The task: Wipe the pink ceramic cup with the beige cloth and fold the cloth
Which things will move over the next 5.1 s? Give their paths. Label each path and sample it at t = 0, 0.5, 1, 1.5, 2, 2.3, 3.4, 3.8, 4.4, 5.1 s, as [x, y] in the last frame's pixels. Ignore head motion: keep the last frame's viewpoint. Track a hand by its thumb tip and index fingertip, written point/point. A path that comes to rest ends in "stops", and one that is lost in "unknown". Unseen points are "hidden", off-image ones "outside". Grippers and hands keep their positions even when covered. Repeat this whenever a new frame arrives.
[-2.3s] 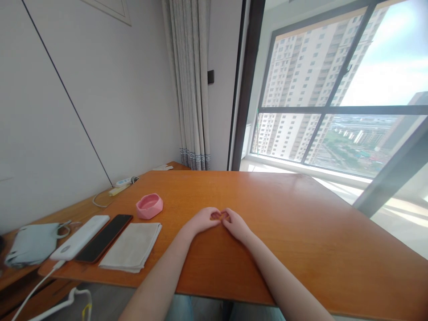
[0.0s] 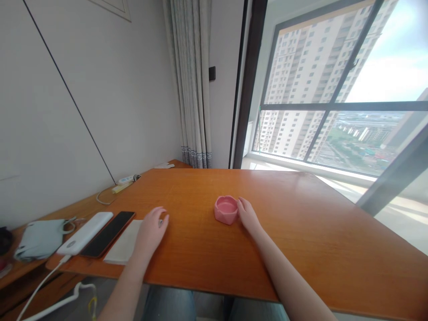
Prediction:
pink ceramic cup: [226, 210] [226, 210] [226, 210] [226, 210] [224, 203] [225, 201] [220, 195] [217, 193] [217, 195] [217, 198]
beige cloth: [125, 243] [141, 241] [226, 199] [258, 188] [227, 210] [229, 208] [225, 205] [224, 203] [228, 204] [222, 209]
left hand: [167, 216]/[167, 213] [134, 233]/[127, 235] [215, 193]/[211, 190] [211, 194]/[208, 197] [218, 202]/[220, 202] [220, 201]/[219, 197] [214, 195]/[216, 190] [220, 199]/[216, 192] unknown
right hand: [239, 201]/[236, 197] [239, 201]/[236, 195] [237, 198]/[223, 199] [250, 195]/[252, 188] [224, 222]/[225, 217] [227, 216]/[226, 215] [224, 215]/[218, 210] [223, 215]/[216, 204] [227, 214]/[222, 210] [223, 218]/[219, 216]

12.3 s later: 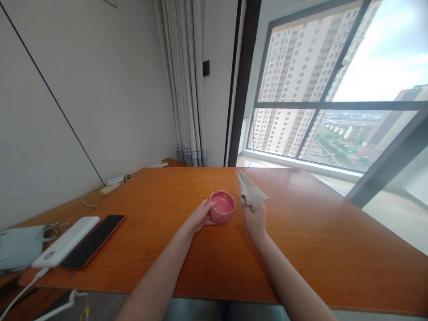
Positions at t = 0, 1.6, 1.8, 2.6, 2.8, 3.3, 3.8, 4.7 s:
pink ceramic cup: [222, 207] [209, 202] [222, 210] [211, 204] [215, 203] [222, 216] [209, 205] [215, 197]
beige cloth: hidden [222, 199] [233, 197] [223, 198] [227, 197] [230, 203] [222, 200] [231, 199]
left hand: [216, 201]/[217, 202] [208, 193]/[211, 187] [211, 195]/[224, 194] [210, 195]/[211, 187] [215, 197]/[215, 186] [215, 199]/[224, 203] [207, 194]/[210, 188] [207, 194]/[206, 190]

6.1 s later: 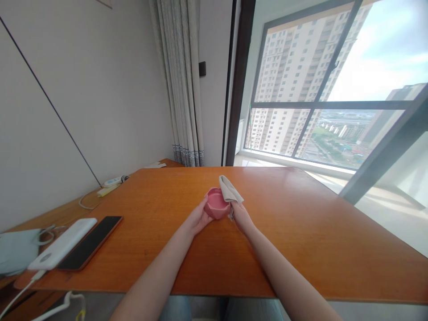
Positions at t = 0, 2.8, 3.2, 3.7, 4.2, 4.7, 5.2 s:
pink ceramic cup: [217, 204] [216, 201] [218, 204] [217, 199] [227, 205] [219, 202] [224, 213]
beige cloth: [230, 192] [231, 195] [232, 190] [232, 203] [238, 201] [233, 208] [235, 206]
left hand: [209, 196]/[217, 195] [206, 195]/[211, 192] [210, 199]/[214, 198] [209, 196]/[212, 196] [217, 202]/[220, 203] [213, 198]/[217, 200] [210, 197]/[223, 206]
right hand: [230, 198]/[227, 191] [232, 196]/[227, 190] [235, 195]/[231, 190] [230, 197]/[227, 196] [233, 195]/[230, 196] [230, 198]/[227, 198] [228, 199]/[227, 202]

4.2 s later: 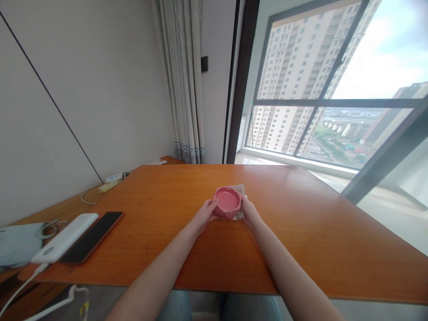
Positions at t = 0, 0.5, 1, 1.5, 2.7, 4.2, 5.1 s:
pink ceramic cup: [227, 202] [219, 199] [225, 210] [222, 201] [224, 206] [268, 199] [283, 202]
beige cloth: [239, 198] [233, 205] [236, 204] [235, 206] [236, 204] [221, 215] [221, 215]
left hand: [218, 199]/[221, 200] [214, 195]/[218, 197] [210, 194]/[224, 204] [213, 196]/[220, 196] [215, 198]/[220, 200] [209, 193]/[214, 196] [223, 212]/[222, 208]
right hand: [234, 193]/[231, 194] [231, 195]/[227, 195] [229, 196]/[228, 199] [231, 195]/[228, 195] [230, 194]/[227, 194] [278, 196]/[275, 200] unknown

